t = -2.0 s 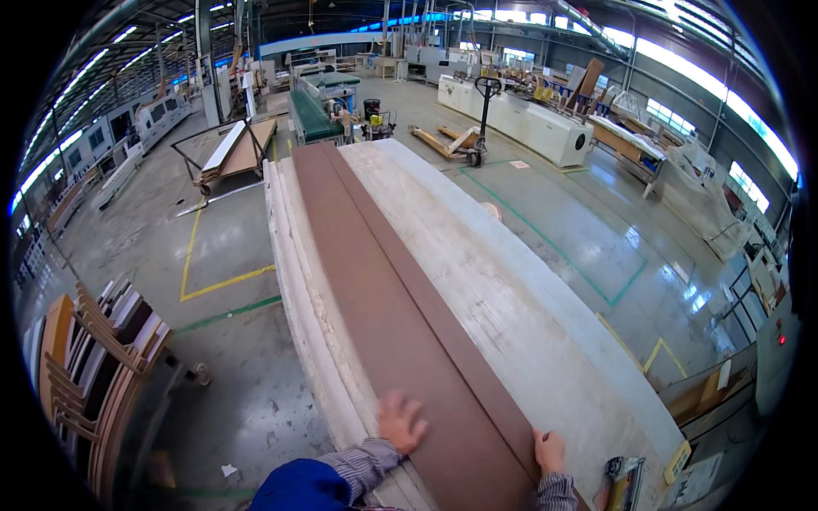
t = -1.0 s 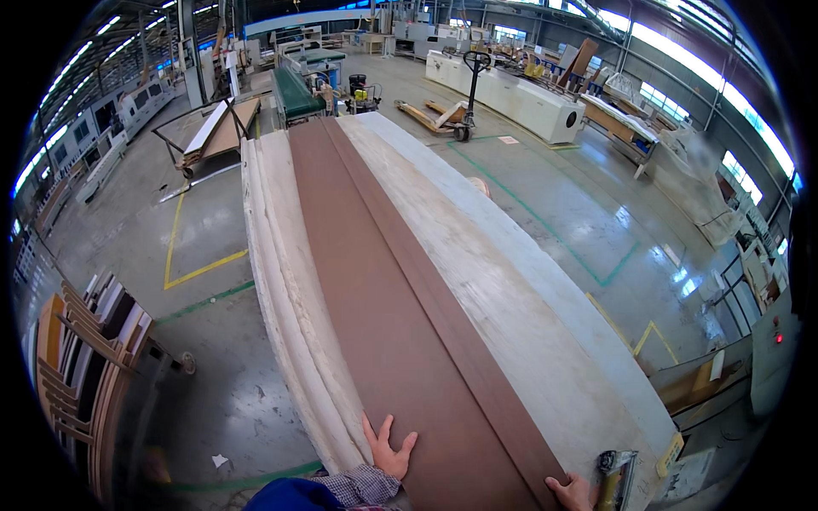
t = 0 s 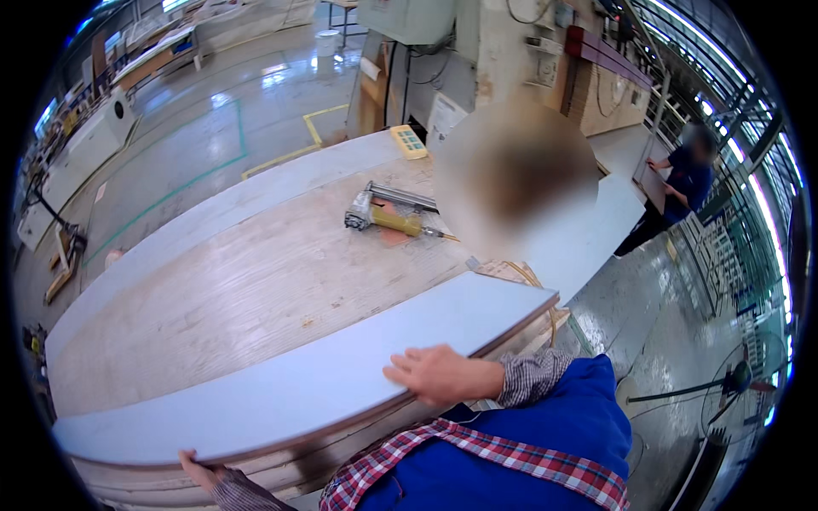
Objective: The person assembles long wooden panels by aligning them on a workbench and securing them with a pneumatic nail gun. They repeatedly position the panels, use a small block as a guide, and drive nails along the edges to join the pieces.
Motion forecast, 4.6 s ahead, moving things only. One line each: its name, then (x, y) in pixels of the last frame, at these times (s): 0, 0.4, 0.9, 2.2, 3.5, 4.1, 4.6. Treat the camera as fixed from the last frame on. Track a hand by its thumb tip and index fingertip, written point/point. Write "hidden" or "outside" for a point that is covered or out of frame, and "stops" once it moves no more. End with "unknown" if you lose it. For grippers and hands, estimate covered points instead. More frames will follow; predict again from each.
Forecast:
long brown panel with white back: (294, 390) (314, 387) (308, 392) (135, 463) stops
yellow and silver pneumatic nail gun: (390, 215) (390, 215) (390, 215) (387, 208) (281, 452) (145, 478) (107, 485)
small flat reddish guide block: (392, 234) (392, 234) (392, 234) (392, 234) outside outside (118, 501)
left hand: (180, 447)/(185, 440) (258, 454)/(264, 447) (286, 456)/(304, 450) (373, 292)/(360, 286) outside/(260, 504) outside (129, 510)/(121, 499)
right hand: (417, 394)/(398, 372) (441, 388)/(425, 374) (463, 385)/(444, 365) (385, 245)/(387, 219) (295, 432)/(297, 415) (165, 471)/(160, 454) (130, 493)/(127, 480)

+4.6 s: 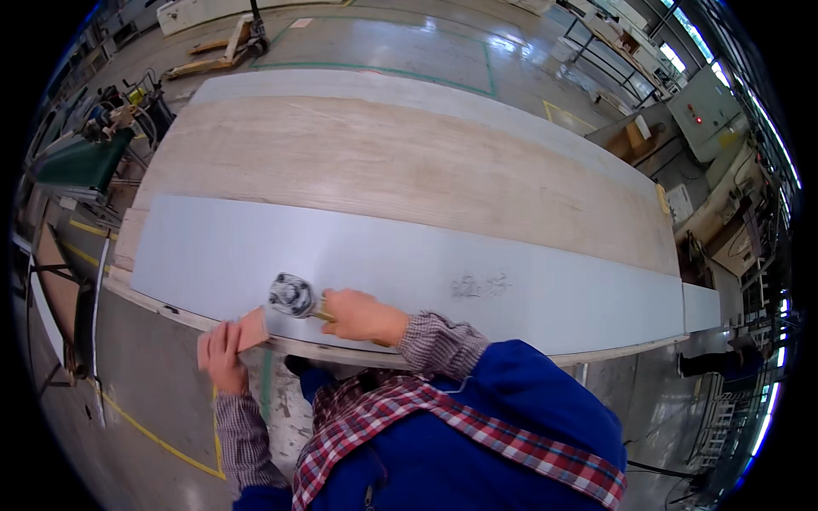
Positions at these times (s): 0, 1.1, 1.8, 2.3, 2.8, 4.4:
yellow and silver pneumatic nail gun: (317, 305) (141, 262) (207, 284) (304, 309) (407, 325) (613, 330)
small flat reddish guide block: (243, 333) (202, 288) (267, 306) (334, 323) (407, 330) (568, 349)
left hand: (235, 352)/(239, 329) (176, 295)/(168, 281) (238, 315)/(224, 282) (308, 339)/(294, 302) (388, 352)/(365, 310) (569, 361)/(554, 342)
right hand: (327, 330)/(333, 307) (169, 268)/(174, 268) (242, 292)/(245, 289) (336, 315)/(337, 313) (427, 329)/(424, 326) (605, 340)/(598, 334)

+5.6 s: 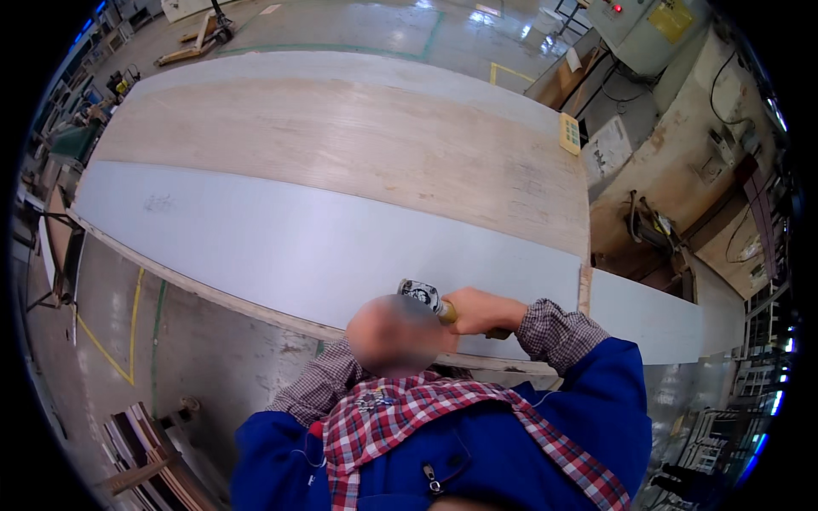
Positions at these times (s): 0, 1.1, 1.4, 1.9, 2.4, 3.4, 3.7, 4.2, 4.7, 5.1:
long brown panel with white back: (307, 249) (307, 249) (307, 249) (307, 249) (307, 249) (305, 272) (289, 241) (282, 228) (335, 240) (356, 250)
yellow and silver pneumatic nail gun: (437, 305) (593, 335) (606, 336) (580, 236) (557, 197) (561, 218) stops
small flat reddish guide block: (428, 339) (571, 355) (582, 354) (585, 345) (528, 223) (501, 198) stops
left hand: (418, 342)/(424, 323) (528, 367)/(521, 346) (540, 365)/(536, 349) (540, 356)/(540, 352) (472, 249)/(464, 252) (518, 254)/(487, 249) (530, 263)/(502, 253) (410, 328)/(417, 297) (383, 323)/(406, 301) (386, 276)/(407, 261)
right hand: (448, 330)/(446, 318) (587, 351)/(581, 341) (602, 354)/(594, 343) (570, 251)/(567, 223) (545, 219)/(551, 198) (560, 339)/(574, 335) (564, 346)/(567, 354) (584, 330)/(586, 343) (597, 337)/(605, 342) (612, 310)/(621, 309)

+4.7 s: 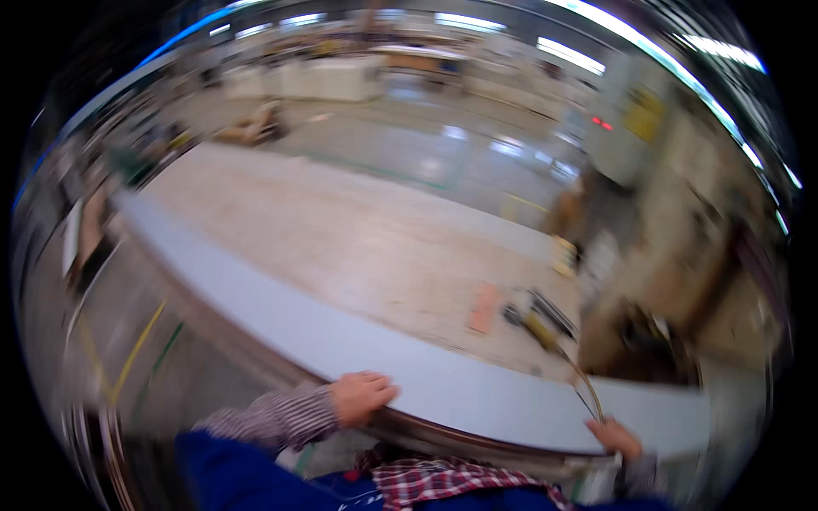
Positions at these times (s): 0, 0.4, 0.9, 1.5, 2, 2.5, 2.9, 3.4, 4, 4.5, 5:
long brown panel with white back: (339, 347) (411, 380) (403, 351) (367, 345) (445, 372) (597, 383) (543, 389) (463, 364) (441, 374) (359, 324) hidden
left hand: (370, 411)/(390, 393) (373, 369)/(392, 360) (396, 348)/(404, 332) (337, 328)/(323, 293) (367, 337)/(336, 307) (586, 379)/(571, 353) (429, 345)/(407, 308) (511, 358)/(473, 326) (558, 381)/(546, 339) (351, 428)/(341, 413) (224, 386)/(217, 390)
right hand: (586, 424)/(598, 428) (596, 394)/(607, 393) (526, 388)/(551, 349) (441, 377)/(467, 353) (532, 390)/(557, 367) (621, 382)/(640, 363) (584, 365)/(597, 369) (645, 371)/(648, 375) (579, 355)/(598, 332) (382, 326)/(391, 293) (255, 309)/(262, 291)

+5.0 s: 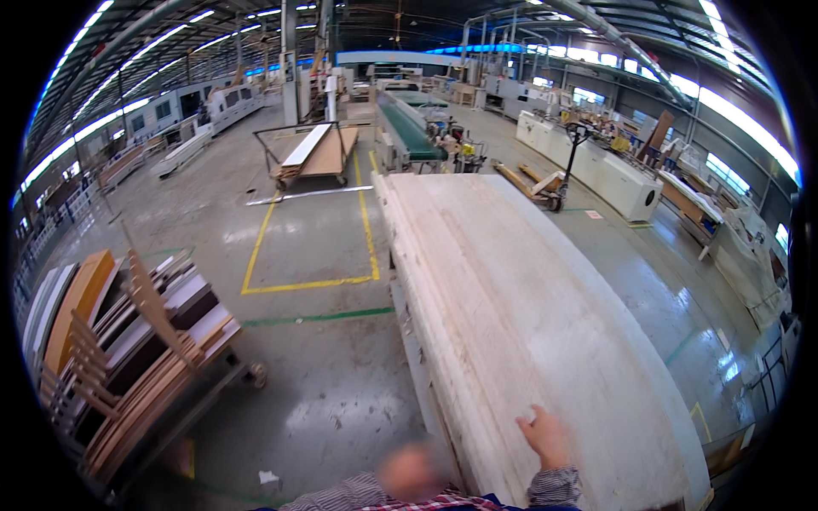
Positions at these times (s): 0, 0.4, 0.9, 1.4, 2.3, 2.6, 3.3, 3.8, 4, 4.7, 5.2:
long dark woodgrain panel with pale stripe and white back: (305, 144) (305, 144) (305, 144) (305, 144) (305, 144) (305, 144) (305, 144) (303, 155) (303, 164) (302, 172) (310, 158)
left hand: (438, 474)/(425, 471) (360, 382)/(350, 384) (314, 296)/(308, 302) (317, 218)/(312, 221) (290, 177)/(291, 178) (289, 170)/(289, 172) (277, 136)/(276, 136) (275, 144)/(273, 145) stops
right hand: (520, 424)/(536, 409) (434, 324)/(436, 315) (366, 247)/(370, 247) (355, 204)/(356, 206) (316, 160)/(318, 161) (314, 142)/(315, 142) (302, 122)/(303, 122) (300, 166)/(303, 168) (301, 177)/(305, 179) (304, 176)/(306, 182) (314, 159)/(317, 167)

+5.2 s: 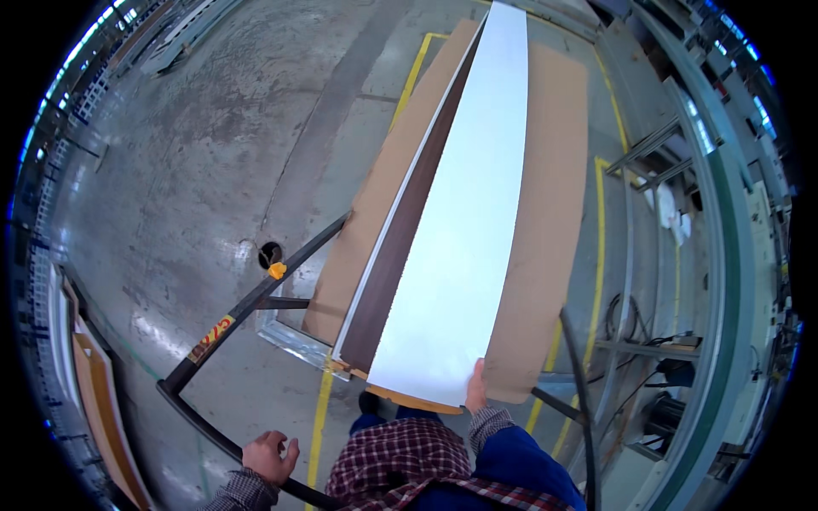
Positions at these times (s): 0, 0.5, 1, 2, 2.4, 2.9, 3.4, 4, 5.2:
long dark woodgrain panel with pale stripe and white back: (463, 204) (501, 173) (489, 184) (477, 193) (481, 224) (517, 265) (561, 347) (545, 375) (507, 506)
left hand: (296, 447)/(283, 447) (417, 356)/(394, 363) (396, 422)/(373, 399) outside/(335, 466) unknown
right hand: (481, 360)/(476, 363) (532, 377)/(516, 372) (507, 407)/(477, 401) (475, 449)/(436, 435) (432, 474)/(389, 453) outside/(402, 507) outside outside outside

